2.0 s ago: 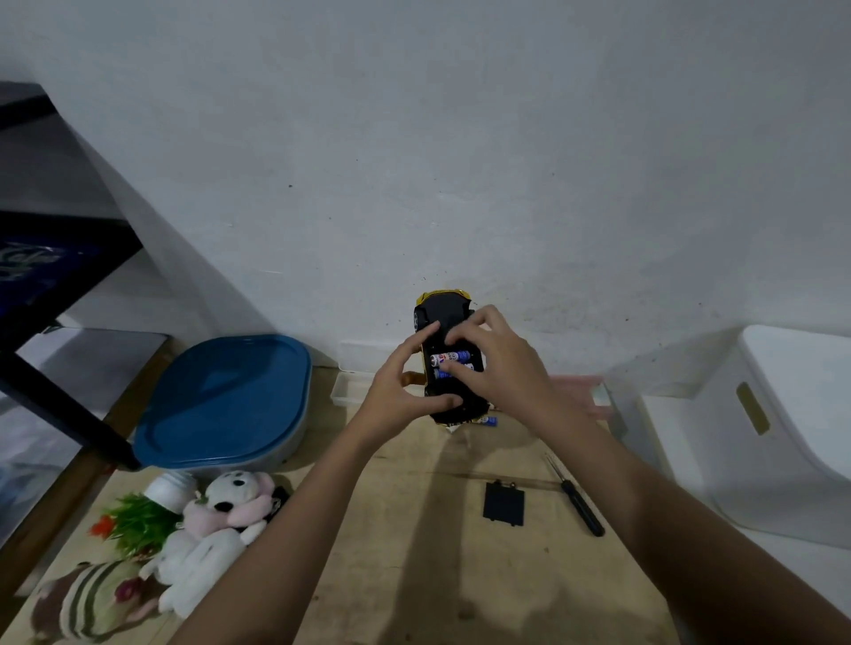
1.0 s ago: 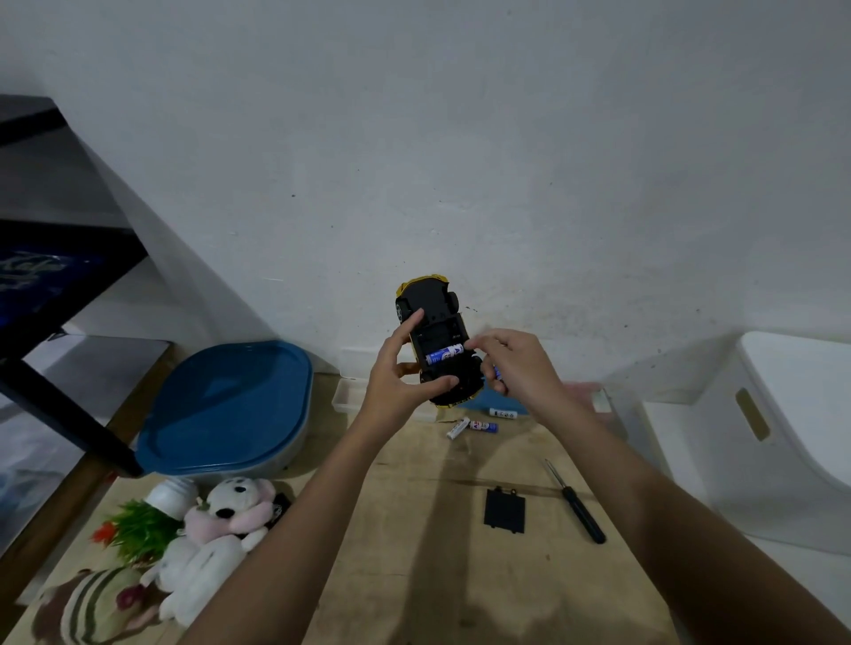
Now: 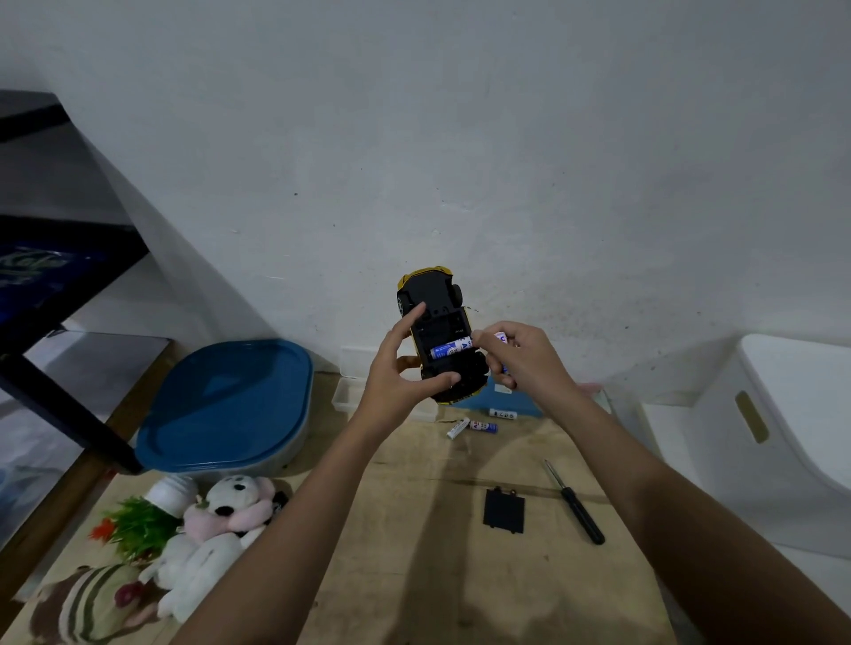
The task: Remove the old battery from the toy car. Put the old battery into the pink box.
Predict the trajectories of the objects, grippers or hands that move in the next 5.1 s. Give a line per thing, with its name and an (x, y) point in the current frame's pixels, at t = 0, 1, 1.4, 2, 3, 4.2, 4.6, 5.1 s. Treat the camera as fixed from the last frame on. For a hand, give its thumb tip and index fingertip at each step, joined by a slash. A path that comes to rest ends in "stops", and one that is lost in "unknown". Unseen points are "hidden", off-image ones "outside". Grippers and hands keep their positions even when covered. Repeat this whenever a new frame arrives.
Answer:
yellow toy car: (441, 334) (445, 356) (438, 370) (409, 466) (466, 467) (469, 435) stops
blue and white battery: (501, 338) (511, 340) (533, 356) (520, 444) (535, 469) (596, 445) hidden hidden
blue and white battery: (452, 347) (470, 334) (520, 349) (518, 423) (533, 451) (605, 437) stops
pink plastic box: (590, 396) (590, 396) (590, 396) (590, 396) (590, 396) (603, 368) (599, 374) (595, 375)
left hand: (456, 375)/(426, 302) (453, 391)/(427, 323) (449, 401)/(422, 337) (427, 483)/(409, 425) (474, 476)/(451, 433) (563, 414)/(556, 380) (562, 416)/(564, 386) (563, 409)/(565, 378)
right hand: (474, 331)/(474, 346) (488, 331)/(482, 336) (517, 340)/(509, 340) (502, 406)/(502, 410) (522, 431)/(520, 433) (594, 423)/(591, 429) (589, 419)/(588, 430) (589, 419)/(583, 426)

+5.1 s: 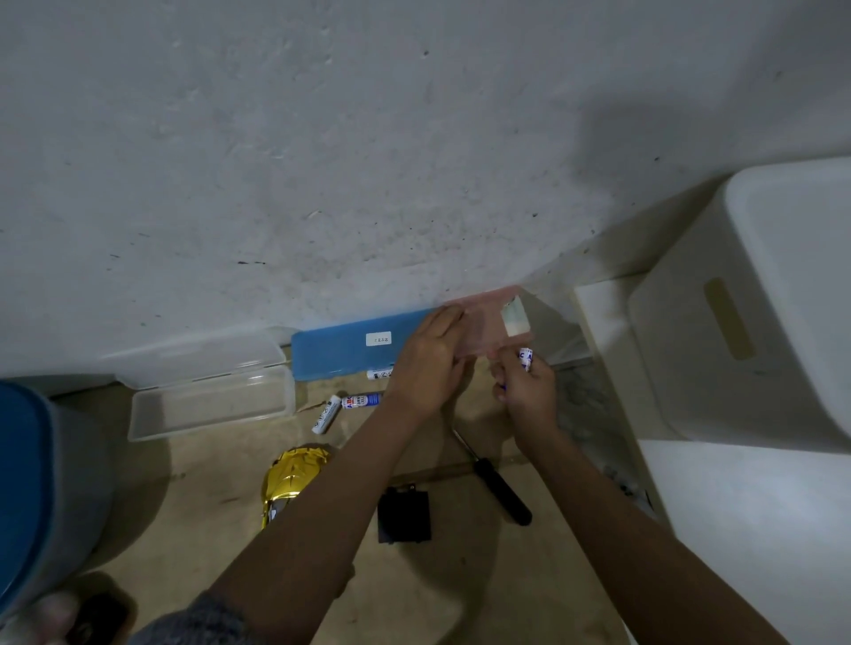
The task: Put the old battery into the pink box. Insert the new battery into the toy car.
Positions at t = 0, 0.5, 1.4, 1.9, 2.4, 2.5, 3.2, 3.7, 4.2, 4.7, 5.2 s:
yellow toy car: (293, 492) (293, 492) (293, 492) (293, 492) (293, 492) (293, 492) (293, 492) (267, 549) (237, 575) outside outside
blue and white battery: hidden hidden (505, 348) (487, 331) (490, 343) stops
blue and white battery: (525, 358) (528, 359) (506, 338) (490, 320) (494, 311) stops
blue and white battery: (362, 400) (362, 400) (362, 400) (362, 400) (362, 400) (362, 400) (362, 400) (363, 399) (375, 410) (264, 482) (42, 506)
left hand: (466, 345)/(463, 297) (462, 350)/(464, 298) (472, 305)/(480, 286) (472, 317)/(478, 295) (476, 353)/(486, 331) (477, 352)/(489, 327) (456, 379)/(480, 334) (359, 591)/(320, 505) (310, 547)/(271, 469) (165, 553)/(124, 494) outside
right hand: (503, 348)/(495, 363) (501, 347)/(505, 365) (505, 313)/(499, 314) (518, 317)/(509, 312) (521, 336)/(523, 318) (521, 336)/(524, 318) (510, 346)/(515, 324) (374, 408)/(354, 388) (379, 422)/(370, 404) (261, 494)/(251, 484) (45, 505)/(30, 516)

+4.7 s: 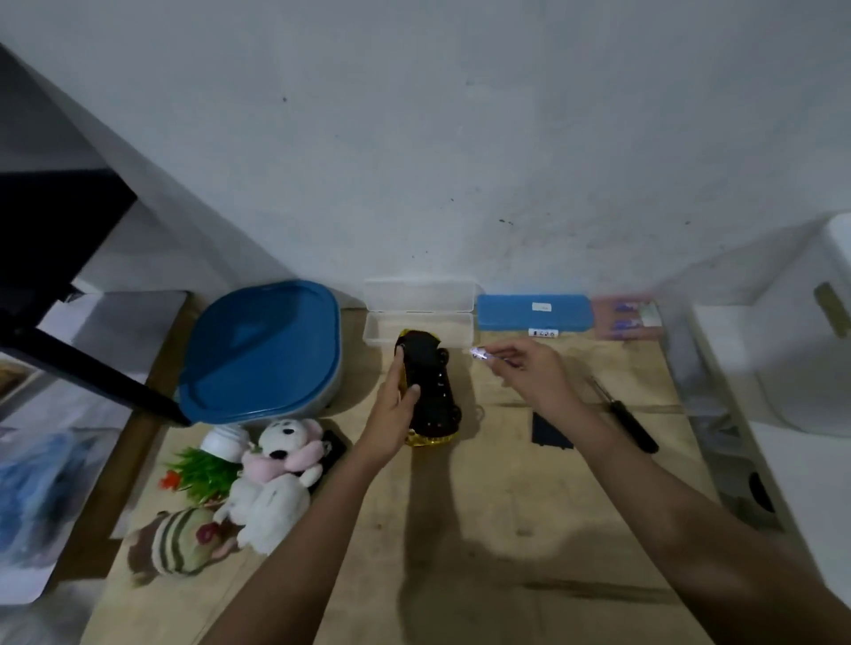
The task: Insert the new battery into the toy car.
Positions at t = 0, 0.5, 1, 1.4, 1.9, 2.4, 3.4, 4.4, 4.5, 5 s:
yellow toy car: (427, 387) (445, 306) (451, 279) (434, 274) (429, 263) (419, 264) (415, 307) (425, 307) (425, 308) (420, 313)
blue and white battery: (485, 356) (454, 284) (453, 259) (496, 254) (446, 244) (419, 246) (409, 291) (416, 292) (412, 292) (405, 298)
white battery: (502, 354) (502, 354) (502, 354) (502, 354) (502, 354) (502, 354) (502, 354) (428, 278) (413, 294) (410, 307)
left hand: (420, 383)/(403, 343) (427, 319)/(403, 255) (427, 296)/(399, 220) (412, 283)/(388, 216) (410, 275)/(383, 211) (404, 273)/(378, 210) (403, 308)/(382, 268) (411, 314)/(391, 264) (414, 321)/(393, 263) (414, 337)/(395, 268)
right hand: (487, 360)/(483, 351) (460, 281)/(475, 272) (473, 253)/(479, 243) (501, 213)/(511, 220) (432, 236)/(466, 228) (445, 249)/(448, 221) (505, 320)/(499, 308) (435, 274)/(434, 259) (416, 292)/(409, 279) (418, 318)/(405, 309)

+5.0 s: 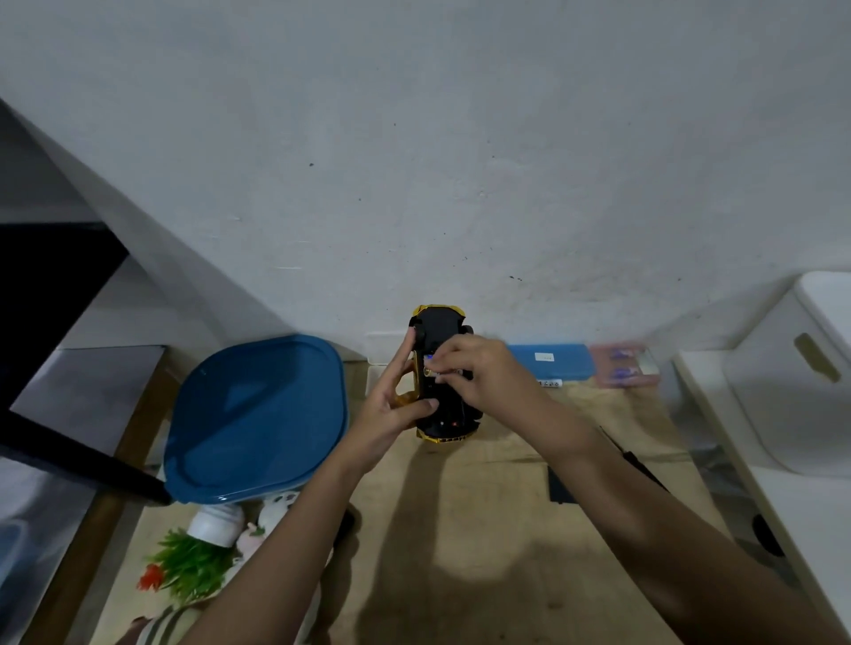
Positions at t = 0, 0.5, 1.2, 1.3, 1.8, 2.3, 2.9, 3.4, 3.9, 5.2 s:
yellow toy car: (443, 372) (448, 375) (437, 359) (439, 363) (439, 361) (429, 348) (438, 353) (455, 370) (446, 365) (444, 368)
blue and white battery: (431, 359) (439, 362) (433, 347) (435, 350) (435, 350) (426, 335) (433, 336) (450, 354) (443, 350) (442, 351)
white battery: (432, 367) (440, 372) (437, 356) (440, 359) (439, 358) (430, 346) (439, 351) (454, 370) (448, 367) (444, 367)
white battery: (549, 383) (549, 383) (549, 383) (542, 381) (537, 380) (452, 347) (463, 353) (461, 377) (451, 378) (447, 382)
left hand: (441, 399)/(419, 328) (442, 403)/(426, 331) (438, 388)/(410, 327) (439, 391)/(412, 331) (445, 390)/(412, 331) (441, 380)/(398, 312) (447, 388)/(402, 307) (454, 407)/(415, 322) (452, 407)/(411, 314) (428, 359)/(404, 310)
right hand: (440, 378)/(427, 368) (444, 378)/(438, 375) (540, 372)/(529, 366) (551, 396)/(537, 382) (542, 387)/(538, 378) (458, 342)/(465, 343) (469, 346)/(481, 343) (471, 366)/(481, 360) (469, 371)/(473, 364) (461, 363)/(467, 337)

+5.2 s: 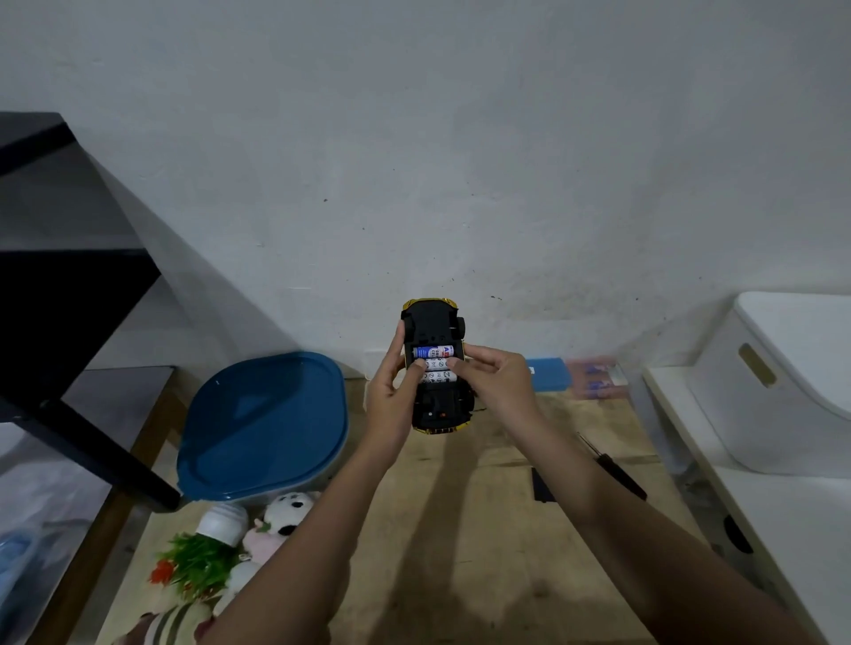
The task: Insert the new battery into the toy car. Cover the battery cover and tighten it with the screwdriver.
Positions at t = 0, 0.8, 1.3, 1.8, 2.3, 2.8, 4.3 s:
yellow toy car: (436, 366) (443, 355) (492, 400) (477, 427) (463, 440) (446, 417) (451, 386)
blue and white battery: (433, 351) (437, 344) (489, 388) (475, 419) (460, 430) (444, 407) hidden
white battery: (436, 364) (443, 355) (494, 400) (478, 429) (464, 440) (447, 418) hidden
white battery: (439, 376) (447, 366) (496, 412) (482, 439) (469, 450) (451, 429) hidden
black battery cover: (543, 487) hidden hidden (552, 484) (554, 484) (520, 411) (450, 385)
left hand: (422, 359)/(401, 317) (423, 347)/(400, 310) (480, 392)/(450, 347) (465, 424)/(443, 384) (451, 438)/(426, 397) (434, 411)/(407, 366) (431, 382)/(411, 330)
right hand: (450, 362)/(455, 342) (427, 410)/(459, 353) (475, 455)/(514, 399) (557, 488)/(565, 463) (561, 495)/(568, 473) (534, 406)/(536, 396) (468, 375)/(466, 355)

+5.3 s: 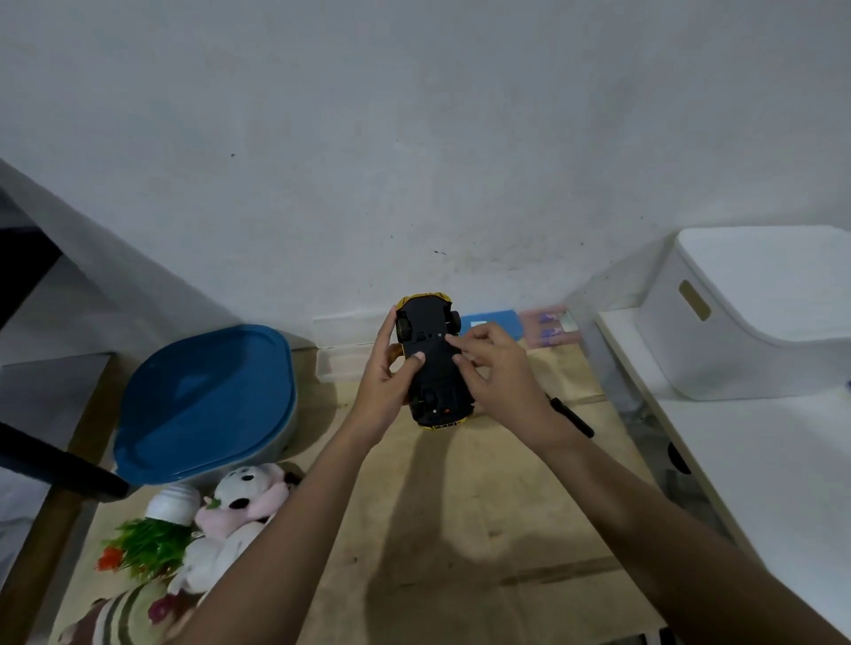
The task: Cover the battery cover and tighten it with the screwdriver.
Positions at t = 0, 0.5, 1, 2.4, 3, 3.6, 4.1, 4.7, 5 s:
yellow toy car: (433, 360) (441, 382) (407, 351) (367, 315) (366, 318) (362, 319) (351, 306) (350, 296) (342, 281)
black battery cover: (435, 358) (442, 380) (408, 349) (367, 307) (367, 309) (363, 315) (353, 302) (353, 291) (346, 279)
black-handled screwdriver: (568, 414) (561, 406) (512, 304) (404, 258) (403, 260) (398, 271) (394, 269) (393, 259) (383, 256)
left hand: (420, 353)/(399, 306) (429, 375)/(409, 334) (393, 347)/(372, 304) (346, 302)/(315, 263) (348, 303)/(315, 266) (349, 306)/(309, 262) (338, 296)/(293, 248) (343, 291)/(299, 243) (335, 283)/(290, 238)
right hand: (457, 350)/(448, 331) (560, 419)/(569, 404) (505, 304)/(511, 296) (398, 252)/(401, 247) (399, 253)/(401, 248) (379, 261)/(401, 263) (391, 265)/(404, 258) (384, 237)/(406, 246) (372, 239)/(395, 244)

